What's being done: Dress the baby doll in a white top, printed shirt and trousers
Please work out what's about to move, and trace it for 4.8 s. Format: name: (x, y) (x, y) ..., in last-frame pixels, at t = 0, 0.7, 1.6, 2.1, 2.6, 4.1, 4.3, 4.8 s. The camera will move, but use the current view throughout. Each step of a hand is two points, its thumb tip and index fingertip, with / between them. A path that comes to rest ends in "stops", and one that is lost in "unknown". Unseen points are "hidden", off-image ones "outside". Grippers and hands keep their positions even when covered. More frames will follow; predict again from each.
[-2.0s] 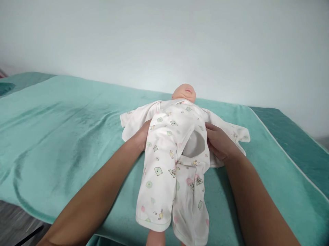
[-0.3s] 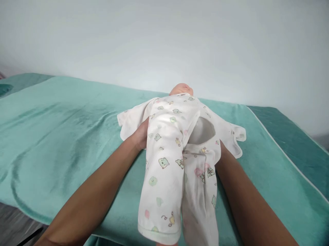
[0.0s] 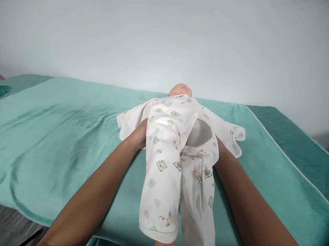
baby doll: (180, 91) (186, 87) (185, 87) (183, 90) (182, 92) (179, 92) stops
left hand: (164, 118)/(167, 118) (160, 115)/(164, 117) (163, 119)/(164, 119) (160, 117)/(158, 121) (157, 121)/(160, 117) unknown

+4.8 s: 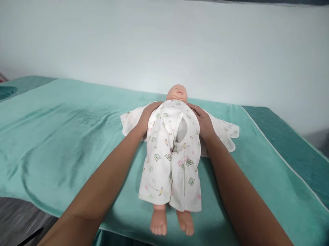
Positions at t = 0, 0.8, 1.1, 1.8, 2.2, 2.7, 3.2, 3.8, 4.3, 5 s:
printed baby trousers: (172, 150) (172, 154) (170, 151) (172, 155) (173, 162) (175, 172) (173, 163) (171, 155) (172, 157) (171, 159)
left hand: (161, 111)/(167, 105) (145, 201)/(155, 187) (141, 197)/(146, 196) (164, 217)/(174, 210) (177, 231)/(179, 238) (150, 162)/(152, 158) (174, 104)/(169, 104) (160, 99)/(156, 101) (158, 105)/(162, 106) (153, 110)/(155, 109)
right hand: (191, 109)/(185, 105) (174, 212)/(162, 204) (168, 202)/(160, 208) (194, 200)/(192, 192) (208, 224)/(208, 231) (218, 168)/(220, 178) (184, 109)/(188, 109) (177, 99)/(182, 101) (184, 103)/(179, 103) (189, 115)/(185, 107)

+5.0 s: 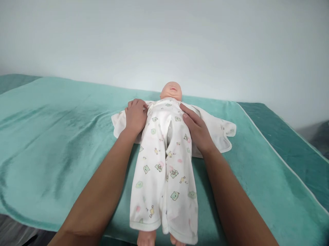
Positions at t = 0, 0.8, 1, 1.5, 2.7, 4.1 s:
printed baby trousers: (166, 163) (166, 163) (166, 159) (169, 178) stops
printed baby shirt: (213, 128) (213, 128) (213, 128) (213, 128) (201, 128) (172, 124)
left hand: (146, 109)/(149, 108) (148, 156)/(154, 150) (148, 148)/(154, 142) (145, 150)/(145, 155) (131, 149)/(138, 148) (123, 128)/(122, 131)
right hand: (184, 114)/(180, 105) (180, 162)/(176, 155) (181, 149)/(177, 148) (192, 166)/(190, 170) (208, 130)/(208, 128) (179, 109)/(178, 99)

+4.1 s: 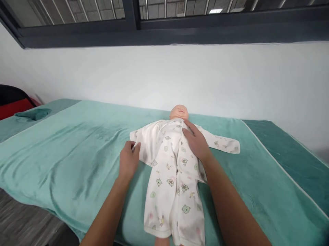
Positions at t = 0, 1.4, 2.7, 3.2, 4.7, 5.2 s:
printed baby shirt: (177, 140) (177, 146) stops
left hand: (138, 142)/(137, 144) (178, 120)/(177, 121) (180, 116)/(179, 116) (179, 114)/(178, 117) (175, 122)/(176, 122) (176, 121)/(176, 124)
right hand: (183, 128)/(183, 119) (184, 120)/(185, 126) (183, 116)/(182, 118) (181, 117)/(180, 118) (180, 126)/(178, 119) (179, 129)/(182, 124)

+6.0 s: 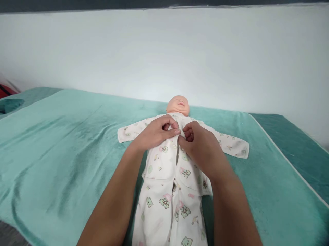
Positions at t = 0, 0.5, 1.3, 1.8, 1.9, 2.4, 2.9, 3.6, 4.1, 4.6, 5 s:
left hand: (179, 130)/(175, 132) (179, 129)/(175, 131) (182, 130)/(177, 131) (182, 124)/(178, 126) (181, 124)/(177, 125) (181, 126)/(178, 124) (177, 132)/(178, 123) (176, 148)/(174, 146) (177, 147)/(174, 148) (177, 149)/(178, 144) (177, 153)/(175, 153)
right hand: (182, 137)/(185, 136) (188, 130)/(191, 136) (185, 126)/(185, 128) (183, 125)/(183, 125) (182, 126)/(182, 125) (176, 133)/(178, 128) (173, 137)/(173, 127) (181, 154)/(187, 160) (177, 142)/(183, 152) (177, 140)/(185, 152) (179, 141)/(186, 151)

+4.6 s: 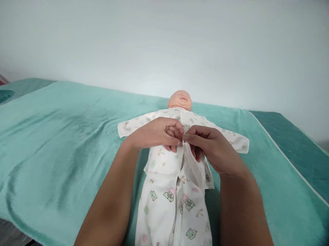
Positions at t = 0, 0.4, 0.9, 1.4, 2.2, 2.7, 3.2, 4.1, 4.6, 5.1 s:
left hand: (182, 143)/(183, 138) (182, 147)/(180, 147) (189, 138)/(183, 137) (185, 139)/(183, 133) (184, 139)/(184, 130) (184, 140)/(184, 131) (184, 143)/(182, 132) (183, 145)/(178, 133) (179, 144)/(178, 137) (175, 142)/(177, 133)
right hand: (183, 134)/(191, 146) (185, 134)/(191, 145) (186, 132)/(193, 143) (183, 133)/(191, 143) (183, 134)/(188, 144) (182, 136)/(186, 139) (181, 136)/(184, 139) (181, 137)/(182, 139) (181, 138)/(182, 140) (179, 138)/(179, 138)

